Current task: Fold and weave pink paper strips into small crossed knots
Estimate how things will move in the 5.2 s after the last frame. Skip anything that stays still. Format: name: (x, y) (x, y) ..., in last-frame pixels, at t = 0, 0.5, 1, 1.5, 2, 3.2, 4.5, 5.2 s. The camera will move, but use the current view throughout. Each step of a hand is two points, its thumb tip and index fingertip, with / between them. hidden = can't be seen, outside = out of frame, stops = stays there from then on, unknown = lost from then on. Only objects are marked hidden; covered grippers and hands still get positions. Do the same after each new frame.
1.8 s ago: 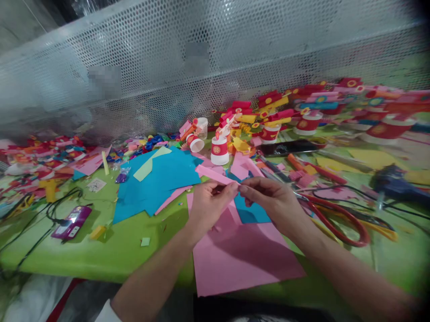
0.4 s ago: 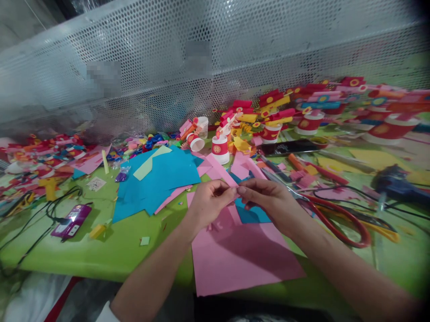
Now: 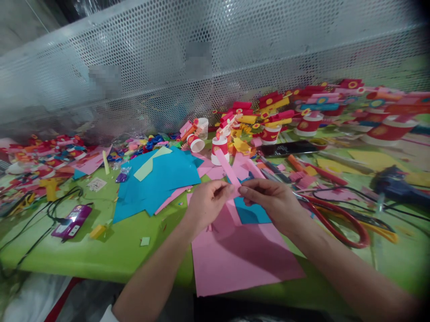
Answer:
woven pink paper strips: (234, 181) (247, 177) (238, 180) (238, 179) (234, 188) stops
left hand: (235, 185)/(236, 190) (257, 188)/(255, 189) (241, 182)/(240, 184) (238, 181)/(239, 191) (238, 184)/(241, 192) (242, 184)/(242, 185) (242, 186)/(243, 189) (242, 187)/(242, 186)
right hand: (239, 188)/(241, 191) (251, 177)/(254, 179) (244, 185)/(243, 180) (240, 186)/(242, 190) (240, 189)/(236, 182) (244, 186)/(241, 182) (245, 189)/(244, 190) (247, 181)/(247, 189)

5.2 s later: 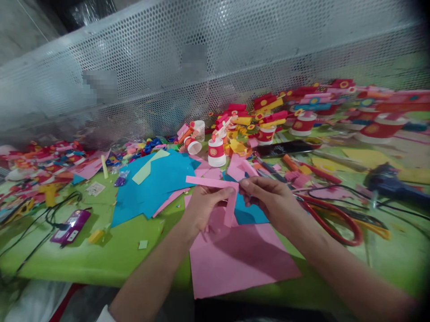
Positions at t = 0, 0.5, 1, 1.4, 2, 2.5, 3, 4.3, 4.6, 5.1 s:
woven pink paper strips: (229, 186) (227, 183) (228, 184) (232, 184) (234, 194) (242, 191) (242, 192) (247, 186) stops
right hand: (240, 182)/(241, 189) (234, 190)/(234, 186) (236, 187)/(235, 184) (239, 184)/(239, 185) (235, 188)/(237, 190) (238, 190)/(238, 186) (238, 193)/(236, 186) (242, 187)/(239, 184) stops

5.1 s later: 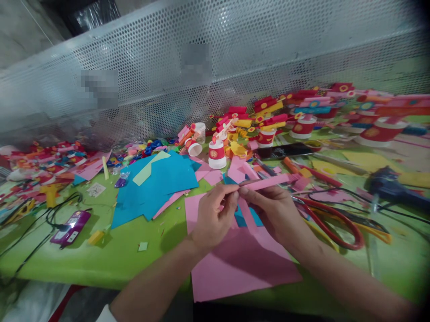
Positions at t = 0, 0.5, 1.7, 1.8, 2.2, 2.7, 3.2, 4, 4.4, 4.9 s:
woven pink paper strips: (247, 187) (249, 187) (230, 189) (228, 186) (235, 187) (238, 186) (237, 186) (235, 191) (232, 189) (229, 190)
left hand: (237, 195)/(242, 190) (239, 189)/(237, 191) (226, 187)/(224, 174) (224, 183)/(220, 172) (231, 187)/(226, 181) (237, 190)/(236, 187) (235, 189)/(233, 189) (236, 189)/(232, 194) (231, 189)/(232, 194) (229, 185)/(228, 191)
right hand: (240, 190)/(241, 186) (241, 187)/(241, 190) (261, 168)/(241, 185) (256, 170)/(241, 184) (230, 190)/(234, 194) (236, 189)/(241, 196) (235, 190)/(238, 195) (231, 196)/(236, 199) (231, 193)/(235, 198) (234, 193)/(234, 197)

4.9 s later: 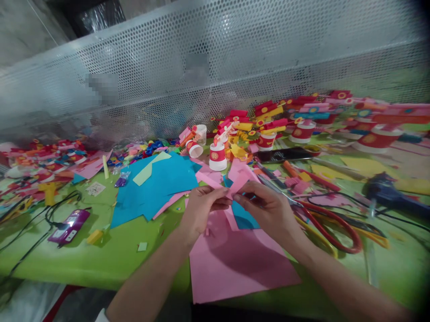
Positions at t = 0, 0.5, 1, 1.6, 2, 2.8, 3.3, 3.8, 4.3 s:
left hand: (231, 187)/(229, 192) (229, 186)/(229, 193) (232, 192)/(232, 191) (235, 193)/(236, 192) (238, 199)/(234, 199) (234, 193)/(232, 198) (239, 197)/(234, 201) (239, 199)/(231, 203) (232, 199)/(228, 205)
right hand: (235, 194)/(235, 198) (239, 197)/(230, 194) (235, 198)/(230, 191) (236, 194)/(235, 192) (234, 196)/(234, 197) (235, 194)/(235, 196) (236, 195)/(238, 201) (235, 198)/(237, 200) (231, 200)/(233, 204)

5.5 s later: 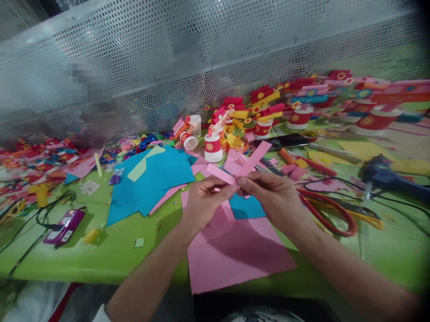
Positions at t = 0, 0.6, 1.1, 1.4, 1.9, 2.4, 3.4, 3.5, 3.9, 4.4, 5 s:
woven pink paper strips: (238, 178) (235, 179) (232, 178) (232, 179) (227, 180) (229, 182) (225, 189) (226, 188) (227, 186) stops
left hand: (238, 186)/(238, 187) (234, 181)/(232, 189) (228, 180)/(227, 183) (233, 181)/(232, 185) (230, 183)/(228, 184) (229, 183)/(227, 186) (230, 182)/(231, 181) (232, 184)/(232, 181) stops
right hand: (238, 180)/(238, 184) (235, 184)/(236, 191) (231, 186)/(234, 184) (230, 187)/(234, 185) (231, 188)/(231, 186) (232, 187)/(232, 186) (236, 187)/(227, 184) (235, 187)/(229, 179) (235, 186)/(232, 176) (235, 186)/(234, 176) (236, 186)/(237, 176)

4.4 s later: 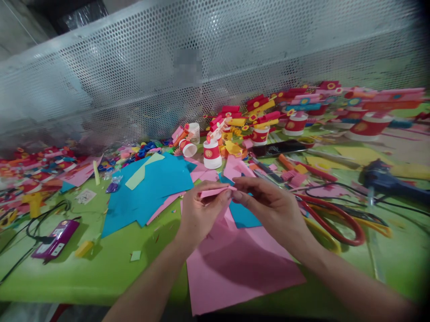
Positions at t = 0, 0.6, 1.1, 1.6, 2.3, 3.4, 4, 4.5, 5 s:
woven pink paper strips: (224, 191) (225, 190) (222, 190) (223, 191) (226, 196) (231, 187) (236, 199) (236, 202) (234, 202)
left hand: (232, 190)/(231, 186) (234, 192)/(232, 187) (227, 187)/(225, 185) (235, 193)/(233, 189) (229, 192)/(226, 196) (238, 194)/(233, 190) (230, 190)/(230, 193) (233, 195)/(233, 190) (232, 194)/(232, 190)
right hand: (235, 192)/(233, 182) (236, 193)/(237, 182) (232, 191)/(229, 183) (233, 189)/(230, 194) (228, 193)/(228, 193) (234, 192)/(236, 191) (232, 196)/(231, 195) (235, 195)/(231, 192) (236, 195)/(228, 197)

